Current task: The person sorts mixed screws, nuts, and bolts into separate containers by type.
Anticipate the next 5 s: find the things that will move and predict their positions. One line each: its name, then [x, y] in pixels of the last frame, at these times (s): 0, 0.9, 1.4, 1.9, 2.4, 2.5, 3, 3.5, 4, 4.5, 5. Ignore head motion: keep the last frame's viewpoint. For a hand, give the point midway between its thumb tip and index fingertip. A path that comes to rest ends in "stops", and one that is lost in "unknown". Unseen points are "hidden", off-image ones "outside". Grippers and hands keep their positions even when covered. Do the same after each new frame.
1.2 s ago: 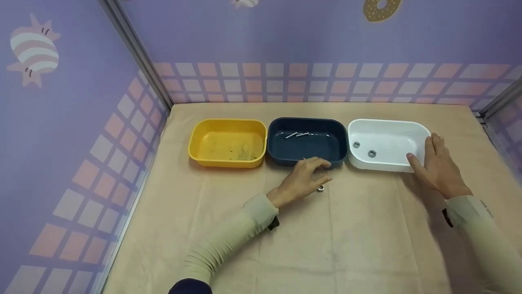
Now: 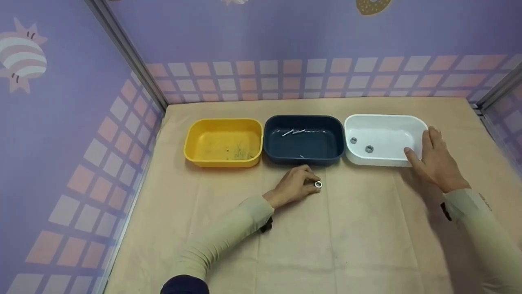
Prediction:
silver hex nut: [318, 185] [318, 183] [322, 179] [330, 173] [342, 164] [345, 162] [365, 157] [370, 145] [380, 133] [375, 122] [360, 146]
left hand: [318, 182] [317, 182] [320, 178] [329, 173] [341, 163] [344, 161] [363, 157] [370, 145] [379, 132] [373, 121] [369, 117]

